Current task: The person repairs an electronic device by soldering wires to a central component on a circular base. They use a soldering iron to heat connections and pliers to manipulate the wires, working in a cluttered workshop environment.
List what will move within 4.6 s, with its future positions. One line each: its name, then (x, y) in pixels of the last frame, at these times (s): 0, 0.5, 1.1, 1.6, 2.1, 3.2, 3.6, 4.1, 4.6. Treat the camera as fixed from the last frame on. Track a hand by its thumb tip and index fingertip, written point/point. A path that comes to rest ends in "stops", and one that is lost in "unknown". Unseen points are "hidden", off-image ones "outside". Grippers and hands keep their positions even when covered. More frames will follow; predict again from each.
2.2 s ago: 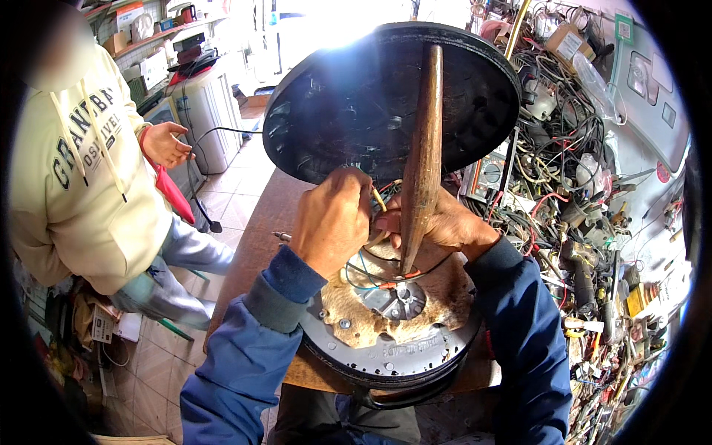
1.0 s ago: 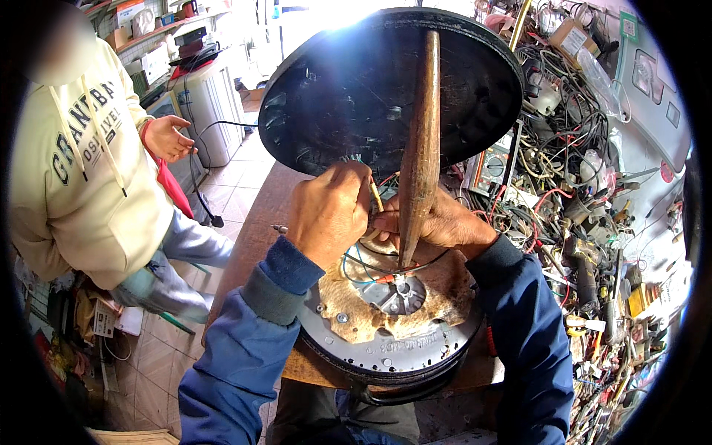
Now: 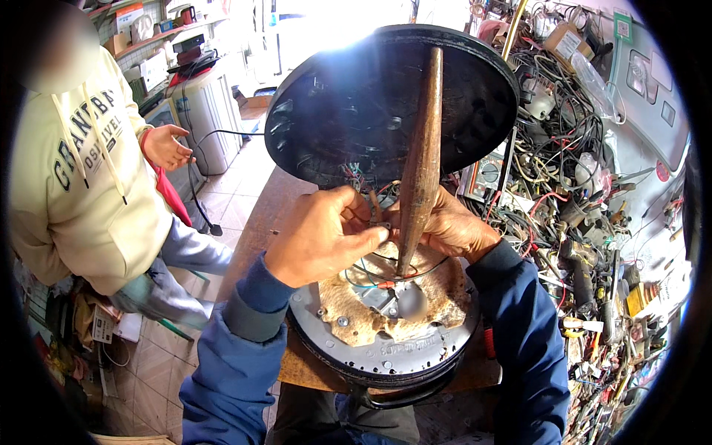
short yellowish sleeved wire: (375, 207) (378, 213) (378, 211) (383, 223) (385, 216) (387, 223) (382, 235) (385, 237) (379, 229)
left hand: (377, 228)/(365, 222) (387, 237)/(374, 225) (382, 237)/(379, 228) (387, 242)/(376, 232) (382, 226)/(379, 226) (375, 234)/(379, 229) (339, 228)/(342, 221) (289, 213)/(286, 206) (318, 207)/(317, 201)
right hand: (404, 221)/(389, 214) (395, 228)/(386, 218) (402, 215)/(388, 211) (386, 194)/(382, 198) (387, 188)/(380, 197) (392, 184)/(390, 193) (410, 195)/(393, 204) (408, 199)/(399, 204) (405, 183)/(389, 186)

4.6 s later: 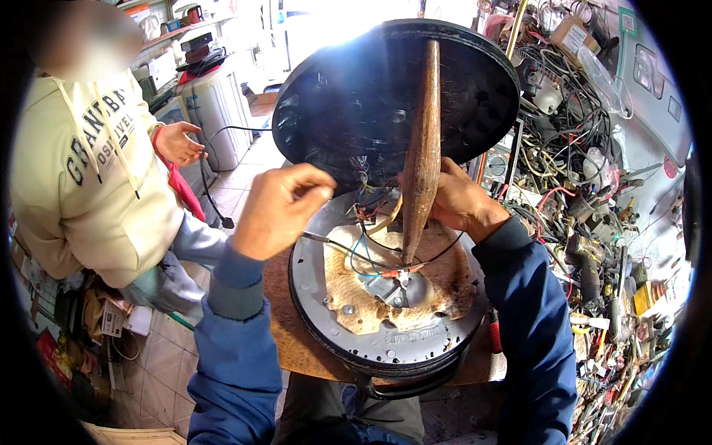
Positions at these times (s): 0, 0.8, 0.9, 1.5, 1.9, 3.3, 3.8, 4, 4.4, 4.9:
long sleeved wire with metal terminal: (323, 239) (282, 224) (285, 224) (283, 229) (289, 229) (275, 250) (363, 236) (353, 220) (348, 230) (259, 247)
short yellowish sleeved wire: (386, 220) (389, 232) (391, 234) (395, 234) (398, 236) hidden hidden hidden hidden hidden
thin black wire: (443, 251) (443, 251) (439, 250) (432, 257) (428, 259) (422, 256) (426, 257) (431, 255) (427, 257) (417, 262)
left hand: (325, 198)/(325, 193) (356, 238)/(357, 218) (359, 241)/(358, 219) (370, 245)/(356, 222) (377, 248)/(368, 237) (377, 243)/(369, 238) (355, 236)/(362, 229) (340, 224)/(348, 214) (352, 238)/(354, 226) (361, 231)/(362, 223)
right hand: (411, 175)/(395, 178) (408, 204)/(397, 202) (407, 213)/(394, 208) (408, 223)/(401, 191) (400, 222)/(390, 214) (406, 220)/(395, 218) (407, 216)/(393, 209) (412, 217)/(402, 207) (414, 225)/(399, 208) (427, 250)/(411, 238)

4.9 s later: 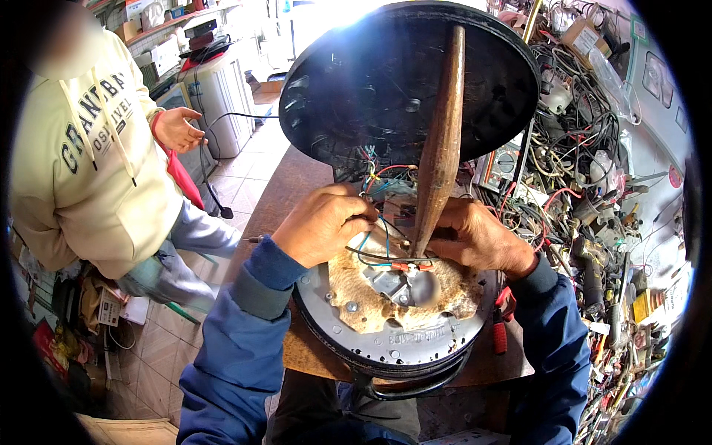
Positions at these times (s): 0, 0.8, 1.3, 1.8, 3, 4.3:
long sleeved wire with metal terminal: (258, 239) (272, 236) (261, 250) (255, 241) (266, 232) (277, 233)
left hand: (365, 225)/(366, 217) (377, 244)/(379, 227) (380, 239)/(373, 232) (373, 234)/(366, 227) (358, 220)/(353, 217) (376, 252)/(375, 238)
right hand: (433, 248)/(417, 234) (419, 241)/(408, 221) (423, 245)/(410, 223) (427, 239)/(415, 222) (427, 246)/(416, 227) (433, 250)/(416, 240)

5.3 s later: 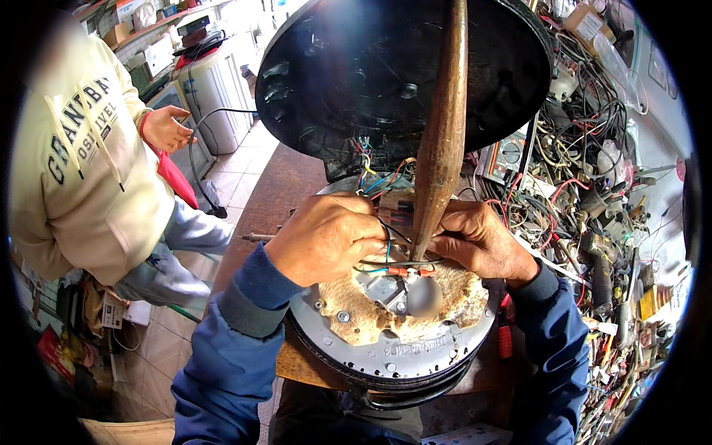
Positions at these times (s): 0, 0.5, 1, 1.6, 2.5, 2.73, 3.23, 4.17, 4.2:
red multimeter probe: hidden hidden hidden hidden hidden hidden (576, 265) (648, 259) (648, 256)
thin black wire: (421, 261) (419, 259) (417, 260) (413, 264) (457, 241) (450, 232) (439, 228) stops
left hand: (378, 249)/(375, 241) (377, 248)/(377, 233) (380, 253)/(378, 243) (380, 253)/(377, 244) (373, 248)/(374, 238) (363, 244)/(366, 235) (353, 242)/(356, 233) stops
right hand: (431, 246)/(427, 244) (427, 247)/(423, 242) (422, 252)/(405, 240) (430, 252)/(407, 239) (513, 213)/(506, 197) (582, 240)/(586, 264) (576, 265)/(581, 268) (636, 261)/(641, 264) (635, 262)/(639, 267)

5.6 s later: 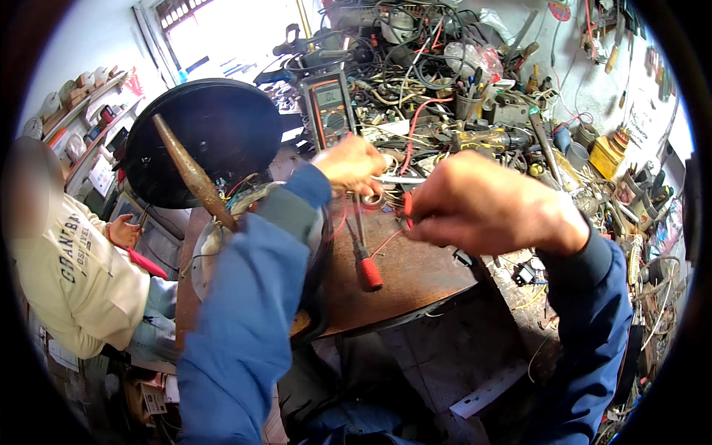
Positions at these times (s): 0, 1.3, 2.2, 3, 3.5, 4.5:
red multimeter probe: (412, 211) (343, 241) (298, 214) (315, 221) (242, 229) (262, 229)
black multimeter probe: (376, 176) (193, 242) (288, 203) (308, 206) (234, 227) (258, 215)
left hand: (393, 162)/(388, 170) (192, 260)/(195, 258) (245, 239)/(245, 231) (237, 232)/(240, 231) (237, 233)/(240, 223) (239, 239)/(246, 232)
right hand: (424, 225)/(434, 219) (334, 222)/(340, 225) (278, 212)/(288, 216) (293, 225)/(297, 226) (251, 233)/(235, 213) (237, 208)/(251, 222)

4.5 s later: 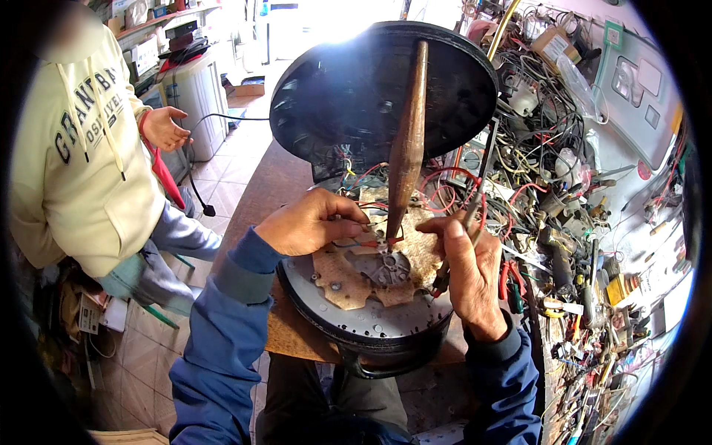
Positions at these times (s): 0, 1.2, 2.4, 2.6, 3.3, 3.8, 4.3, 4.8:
red multimeter probe: (458, 256) (418, 248) (416, 253) (416, 253) (503, 257) hidden hidden hidden
black multimeter probe: (461, 239) (430, 246) (420, 258) (420, 260) (507, 249) hidden hidden hidden
left hand: (360, 233)/(366, 227) (358, 231)/(369, 224) (347, 229)/(362, 224) (348, 227)/(363, 224) (358, 229)/(365, 222) (369, 229)/(365, 224) (348, 226)/(355, 222) (337, 222)/(343, 204)
right hand: (446, 220)/(424, 234) (410, 238)/(404, 224) (401, 240)/(390, 229) (402, 241)/(390, 231) (509, 224)/(507, 245) (438, 230)/(436, 218) (390, 243)/(377, 226) (398, 231)/(377, 220)

